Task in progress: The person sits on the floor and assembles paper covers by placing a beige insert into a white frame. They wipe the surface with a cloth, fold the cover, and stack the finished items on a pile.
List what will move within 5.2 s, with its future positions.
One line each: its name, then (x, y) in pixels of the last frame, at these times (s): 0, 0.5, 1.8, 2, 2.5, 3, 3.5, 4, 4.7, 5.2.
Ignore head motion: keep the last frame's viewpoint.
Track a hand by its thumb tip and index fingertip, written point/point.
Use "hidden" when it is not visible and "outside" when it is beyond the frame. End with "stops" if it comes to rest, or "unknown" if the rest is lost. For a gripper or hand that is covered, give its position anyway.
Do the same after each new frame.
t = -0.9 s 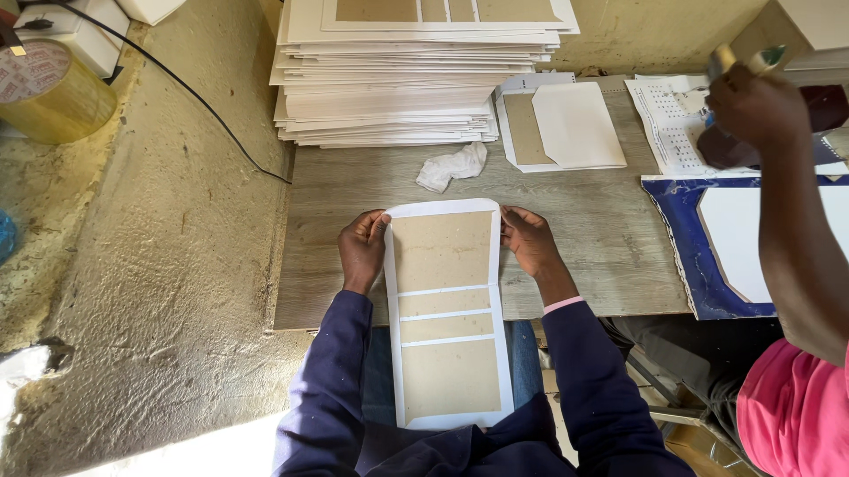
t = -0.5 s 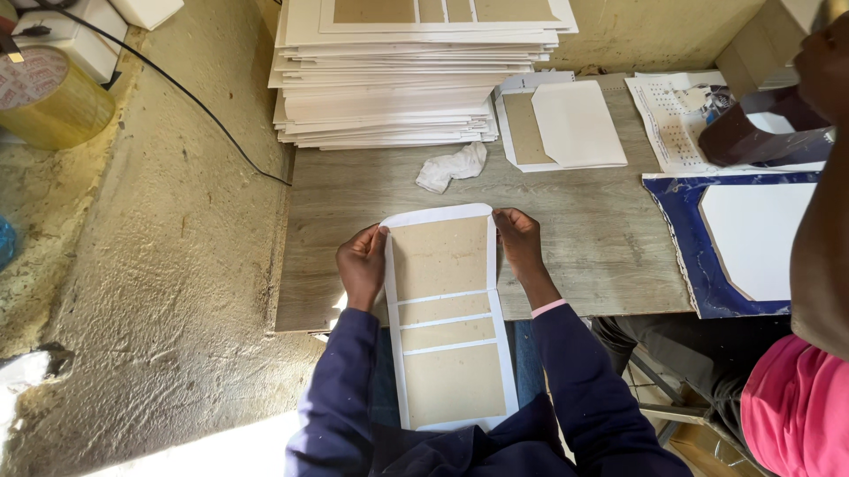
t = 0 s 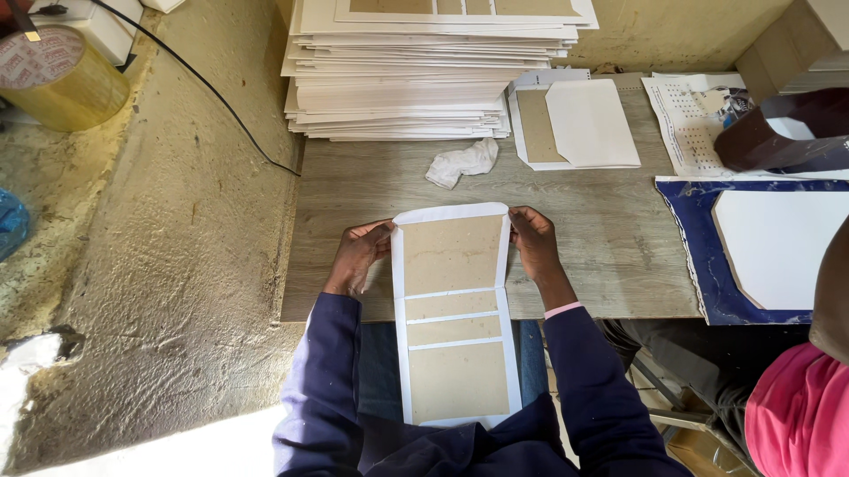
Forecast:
white paper cover with beige cardboard panels: (454, 315) (452, 316) (455, 317) (451, 315) (451, 314) (449, 315) (447, 314) (456, 323) (344, 175) (451, 242)
crumpled white cloth: (462, 162) (462, 162) (462, 162) (458, 160) (475, 208) (425, 205) (396, 176) (396, 176) (504, 187) (538, 236)
left hand: (391, 228)/(398, 220) (390, 221)/(394, 217) (427, 238)/(425, 221) (427, 237)/(426, 224) (425, 240)/(425, 232) (433, 246)/(429, 247) (335, 260)/(351, 274) (411, 318)/(413, 321) (367, 235)/(347, 221) (438, 253)/(415, 224)
right hand: (511, 213)/(505, 214) (453, 224)/(461, 209) (446, 224)/(459, 227) (443, 184)/(440, 180) (466, 230)/(463, 215) (406, 228)/(411, 222) (378, 364)/(379, 362) (435, 262)/(432, 260) (514, 200)/(518, 198) (537, 251)/(540, 245)

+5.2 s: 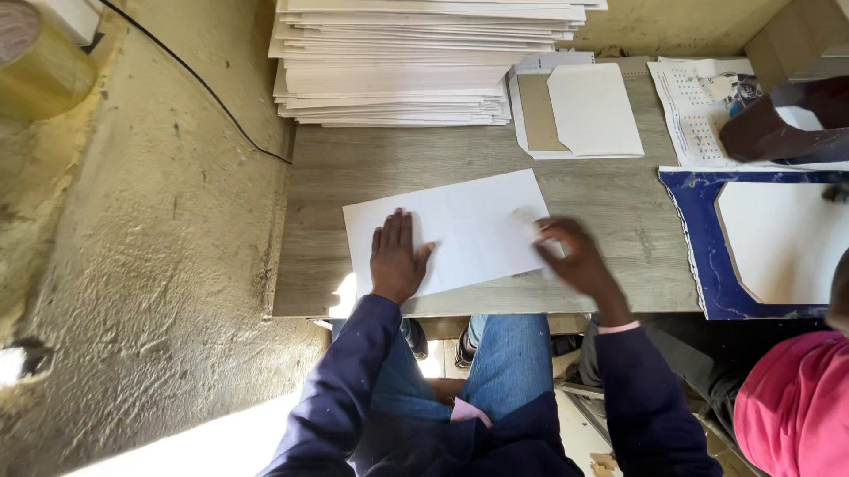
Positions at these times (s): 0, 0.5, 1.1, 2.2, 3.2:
crumpled white cloth: (539, 231) (462, 177) (463, 219) (440, 251) (450, 202)
left hand: (436, 247)/(411, 217) (442, 245)/(407, 214) (434, 238)/(407, 211) (416, 235)/(406, 211) (417, 236)/(407, 211)
right hand: (537, 246)/(540, 239) (461, 189)/(463, 188) (463, 236)/(461, 237) (438, 268)/(437, 270) (441, 218)/(442, 222)

